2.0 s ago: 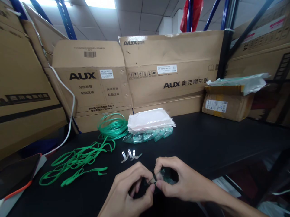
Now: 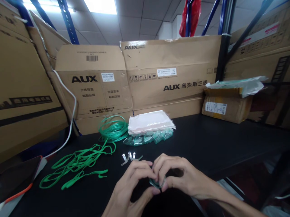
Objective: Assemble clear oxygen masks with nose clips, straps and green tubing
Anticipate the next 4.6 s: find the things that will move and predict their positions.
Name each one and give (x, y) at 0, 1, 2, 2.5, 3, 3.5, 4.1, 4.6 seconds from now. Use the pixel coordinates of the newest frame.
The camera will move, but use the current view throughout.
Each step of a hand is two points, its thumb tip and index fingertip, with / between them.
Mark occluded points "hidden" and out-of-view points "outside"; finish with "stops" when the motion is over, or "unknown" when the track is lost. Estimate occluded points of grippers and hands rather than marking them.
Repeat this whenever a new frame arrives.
clear green oxygen mask with nose clip: (156, 181) (156, 181) (154, 181) (155, 179) (159, 176) (152, 173) (151, 173) (174, 145)
green elastic strap: (84, 177) (84, 177) (84, 177) (84, 177) (84, 177) (84, 177) (82, 177) (152, 151)
left hand: (153, 185)/(157, 181) (148, 182)/(155, 188) (153, 185)/(155, 194) (151, 184)/(156, 192) (150, 182)/(154, 185) (149, 178)/(151, 185) (76, 174)/(77, 174) (142, 127)/(149, 124)
right hand: (157, 191)/(163, 194) (157, 194)/(164, 198) (156, 188)/(158, 200) (156, 189)/(162, 201) (153, 185)/(154, 181) (153, 184)/(144, 169) (152, 185)/(143, 165) (168, 150)/(164, 140)

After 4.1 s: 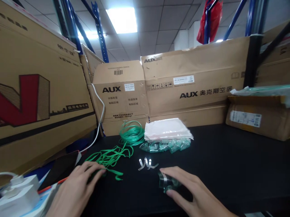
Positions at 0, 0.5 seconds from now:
clear green oxygen mask with nose clip: (168, 181) (192, 156)
green elastic strap: (109, 172) (171, 160)
left hand: (104, 169)/(104, 169) (160, 135)/(166, 132)
right hand: (169, 195)/(160, 172) (186, 161)/(181, 149)

